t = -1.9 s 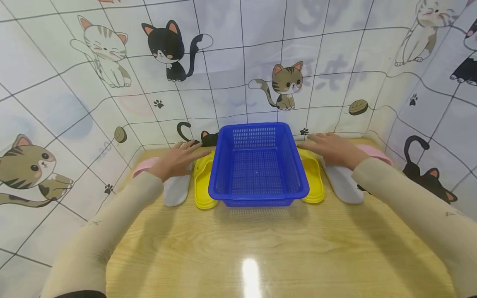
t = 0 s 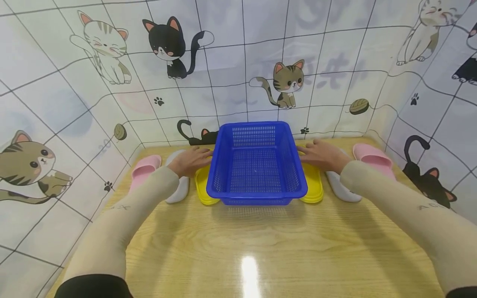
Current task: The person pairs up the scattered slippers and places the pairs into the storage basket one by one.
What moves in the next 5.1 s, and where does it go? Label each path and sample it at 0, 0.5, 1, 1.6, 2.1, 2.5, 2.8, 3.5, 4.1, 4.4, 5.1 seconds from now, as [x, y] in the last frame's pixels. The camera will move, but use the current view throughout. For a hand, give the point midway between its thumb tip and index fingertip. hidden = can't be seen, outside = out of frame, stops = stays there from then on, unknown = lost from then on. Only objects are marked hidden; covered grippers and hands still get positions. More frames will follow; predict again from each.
yellow slipper: [203, 176] [203, 176] [200, 170] [188, 163] [183, 150] [193, 132] [202, 130] [218, 136] [225, 143] [227, 144] [235, 147]
yellow slipper: [312, 175] [313, 171] [315, 167] [327, 156] [332, 148] [320, 134] [311, 133] [303, 141] [304, 145] [300, 146] [295, 150]
left hand: [212, 163] [208, 163] [200, 160] [185, 155] [176, 144] [181, 131] [191, 131] [204, 143] [209, 147] [212, 148] [219, 148]
right hand: [304, 160] [309, 157] [316, 153] [334, 141] [339, 139] [337, 135] [328, 135] [324, 141] [322, 146] [318, 147] [312, 151]

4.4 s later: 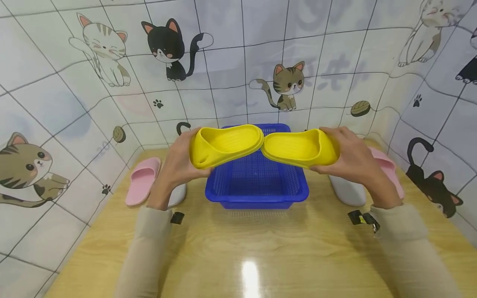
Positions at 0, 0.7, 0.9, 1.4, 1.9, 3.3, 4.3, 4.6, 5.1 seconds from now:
yellow slipper: [226, 146] [234, 149] [235, 149] [235, 150] [237, 151] [242, 153] [244, 153] stops
yellow slipper: [301, 148] [295, 152] [294, 152] [294, 153] [294, 153] [293, 156] stops
left hand: [211, 150] [218, 150] [220, 151] [221, 153] [223, 154] [228, 156] [230, 156] stops
right hand: [319, 149] [313, 153] [313, 152] [311, 153] [311, 154] [309, 157] [307, 158] stops

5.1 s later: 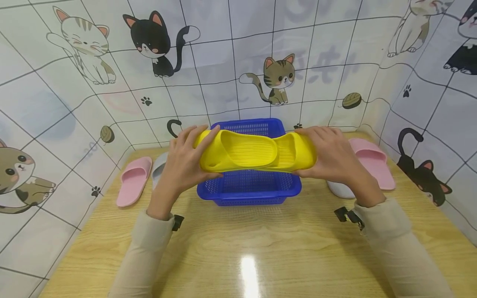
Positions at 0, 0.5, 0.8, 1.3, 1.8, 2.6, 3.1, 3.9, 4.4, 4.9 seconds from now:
yellow slipper: [237, 151] [238, 151] [239, 151] [242, 152] [243, 152] [246, 153] [248, 153] [250, 155] stops
left hand: [223, 155] [224, 155] [225, 155] [227, 155] [228, 156] [231, 157] [233, 156] [236, 158] stops

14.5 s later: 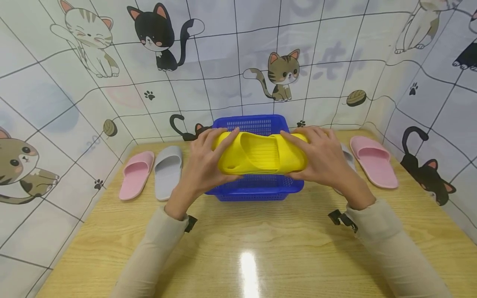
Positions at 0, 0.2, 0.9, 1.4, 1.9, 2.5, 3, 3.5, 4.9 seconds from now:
left hand: [243, 156] [243, 155] [244, 157] [245, 157] [245, 157] [247, 157] [247, 157] [247, 159] [252, 159]

